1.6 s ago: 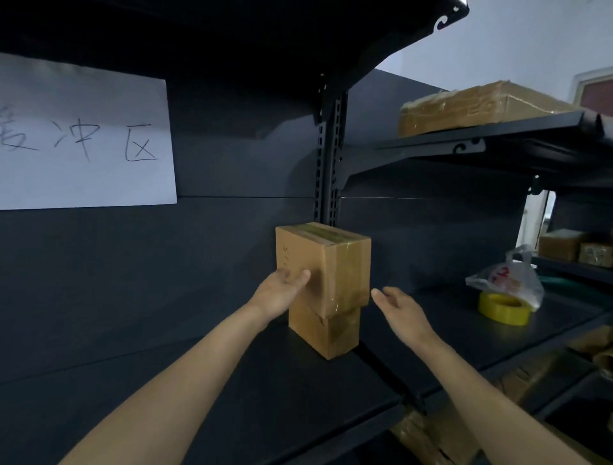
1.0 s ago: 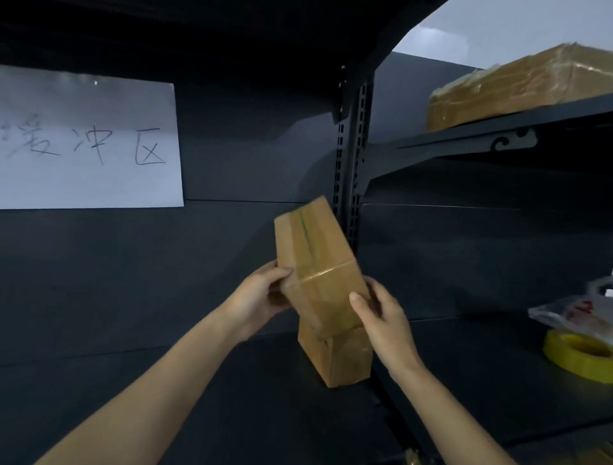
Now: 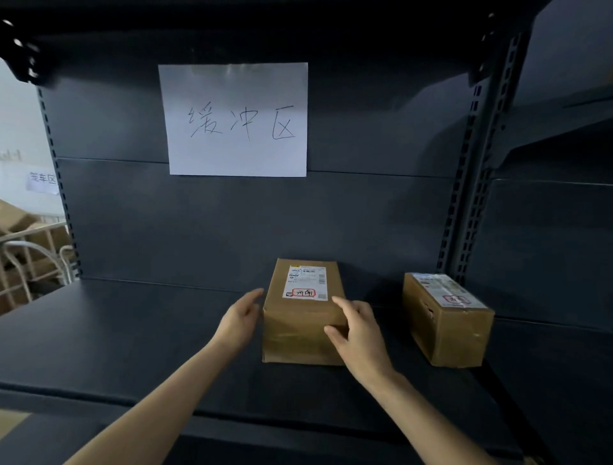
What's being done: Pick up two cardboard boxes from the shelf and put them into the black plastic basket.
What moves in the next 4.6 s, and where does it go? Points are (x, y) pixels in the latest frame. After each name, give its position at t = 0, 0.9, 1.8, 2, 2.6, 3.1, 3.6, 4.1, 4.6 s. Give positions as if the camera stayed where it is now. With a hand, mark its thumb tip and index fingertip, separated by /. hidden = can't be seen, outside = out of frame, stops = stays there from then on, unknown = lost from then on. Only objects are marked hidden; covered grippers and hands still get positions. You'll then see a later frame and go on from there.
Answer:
larger cardboard box with white label: (305, 311) (301, 311) (301, 311) (301, 311) (304, 312) (304, 282) (309, 301) (281, 304) (172, 316)
smaller taped cardboard box: (447, 318) (447, 318) (399, 319) (396, 320) (370, 314) (372, 290) (381, 312) (352, 312) (264, 310)
left hand: (255, 305)/(262, 289) (434, 318)/(420, 288) (392, 339)/(377, 296) (360, 313)/(346, 272) (278, 296)/(277, 301) (281, 322)/(275, 285) (284, 351)/(279, 302) (255, 359)/(244, 307) (144, 393)/(130, 329)
right hand: (325, 323)/(332, 290) (486, 328)/(506, 301) (405, 325)/(412, 306) (398, 326)/(410, 299) (365, 326)/(383, 297) (374, 330)/(387, 298) (376, 356)/(388, 316) (352, 357)/(360, 316) (264, 357)/(272, 317)

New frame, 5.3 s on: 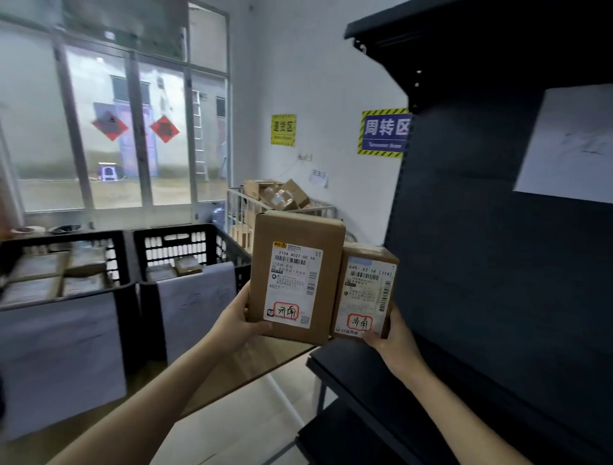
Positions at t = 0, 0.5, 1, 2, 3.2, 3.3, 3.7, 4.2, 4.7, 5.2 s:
larger cardboard box with white label: (296, 277) (173, 272) (166, 236) (176, 238) (159, 260) stops
smaller taped cardboard box: (365, 292) (243, 274) (221, 239) (212, 233) (190, 247) (190, 247) (189, 245) (188, 242) (199, 239) (203, 238)
left hand: (273, 326)/(268, 281) (149, 321)/(141, 278) (147, 271)/(136, 243) (166, 240)/(164, 241) (150, 261)/(140, 258) (148, 261)/(137, 259) (161, 256)/(148, 253) (163, 256)/(146, 249) (166, 259)/(149, 250) (170, 257)/(154, 249)
right hand: (361, 332)/(371, 299) (242, 309)/(247, 276) (220, 260)/(225, 241) (215, 235)/(215, 233) (194, 247)/(194, 250) (193, 246)/(193, 249) (192, 245)/(192, 247) (177, 246)/(194, 239) (192, 247)/(208, 239) (194, 248)/(211, 237)

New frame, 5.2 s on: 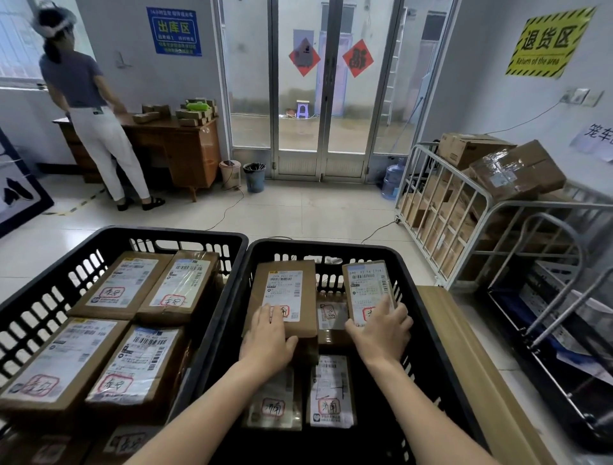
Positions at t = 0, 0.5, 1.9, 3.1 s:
smaller taped cardboard box: (370, 296) (373, 323) outside outside
left hand: (296, 330)/(275, 297) (321, 344)/(304, 297) (249, 379)/(267, 338) (281, 343)/(286, 301)
right hand: (346, 317)/(388, 296) (353, 349)/(395, 315) outside/(275, 424) (319, 420)/(310, 377)

